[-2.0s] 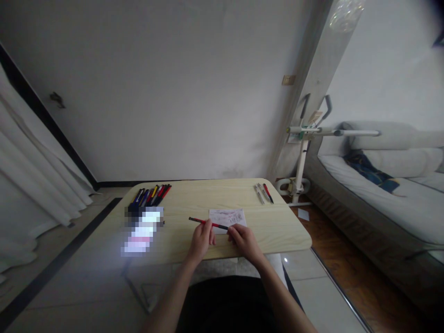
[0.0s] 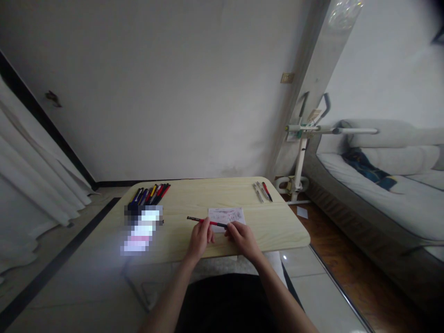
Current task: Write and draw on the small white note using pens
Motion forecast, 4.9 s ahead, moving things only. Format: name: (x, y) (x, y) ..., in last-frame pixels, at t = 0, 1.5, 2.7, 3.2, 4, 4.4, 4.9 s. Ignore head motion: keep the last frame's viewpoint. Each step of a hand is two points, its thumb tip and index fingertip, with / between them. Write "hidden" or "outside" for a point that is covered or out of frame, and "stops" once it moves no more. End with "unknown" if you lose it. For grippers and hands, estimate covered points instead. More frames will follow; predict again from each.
left hand: (210, 219)/(210, 238) (210, 219)/(212, 238) (212, 220)/(212, 237) (212, 220)/(212, 237) (215, 223)/(215, 242) stops
right hand: (231, 225)/(227, 234) (229, 228)/(226, 229) (230, 226)/(227, 232) (231, 225)/(228, 233) (226, 233)/(224, 226) stops

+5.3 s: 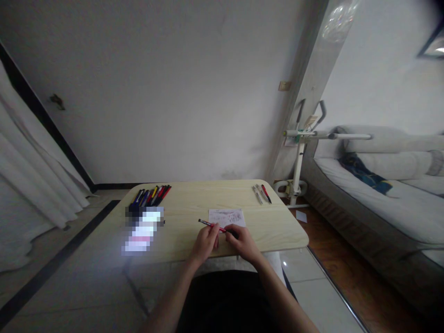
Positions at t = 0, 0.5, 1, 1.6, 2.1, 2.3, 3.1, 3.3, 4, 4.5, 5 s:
red and black pen: (216, 228) (218, 228) (208, 223) stops
left hand: (219, 226)/(217, 242) (220, 227)/(220, 243) (209, 220)/(210, 238) (211, 221)/(212, 238) stops
right hand: (229, 235)/(222, 233) (230, 236)/(223, 237) (229, 232)/(224, 234) (231, 227)/(229, 239) stops

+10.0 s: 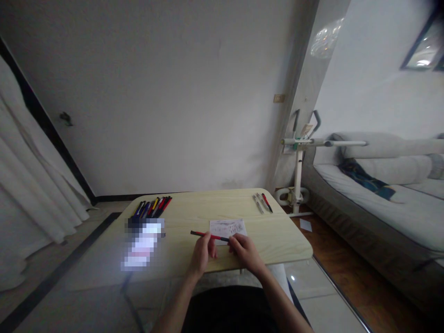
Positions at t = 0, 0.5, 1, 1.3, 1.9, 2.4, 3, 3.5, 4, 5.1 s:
right hand: (231, 237)/(230, 248) (231, 237)/(229, 248) (231, 237)/(229, 248) (231, 238)/(230, 247) (231, 238)/(230, 249) (232, 236)/(227, 242) (245, 222)/(244, 230) (230, 234)/(230, 249) (232, 236)/(233, 250) (234, 236)/(235, 249)

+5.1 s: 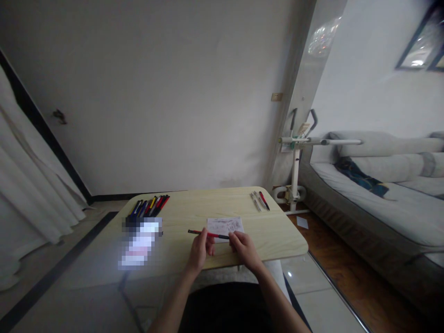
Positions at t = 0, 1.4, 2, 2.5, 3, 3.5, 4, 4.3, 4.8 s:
left hand: (207, 230)/(214, 244) (206, 231)/(214, 244) (209, 231)/(214, 245) (211, 231)/(214, 244) (213, 232)/(214, 244) (213, 233)/(214, 245) (214, 233)/(215, 244) (217, 234)/(218, 241) (219, 236)/(218, 240)

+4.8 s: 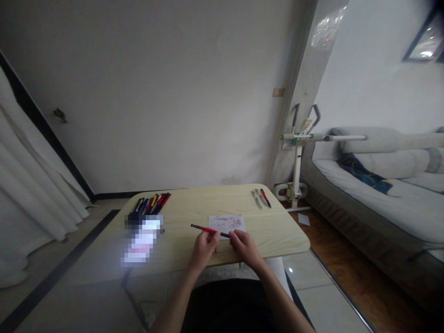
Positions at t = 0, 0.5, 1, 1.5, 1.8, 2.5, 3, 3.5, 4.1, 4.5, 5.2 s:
left hand: (220, 234)/(219, 238) (220, 234)/(220, 237) (221, 235)/(221, 236) (213, 230)/(214, 242) (208, 229)/(214, 244) (203, 228)/(216, 237) (208, 229)/(217, 239) stops

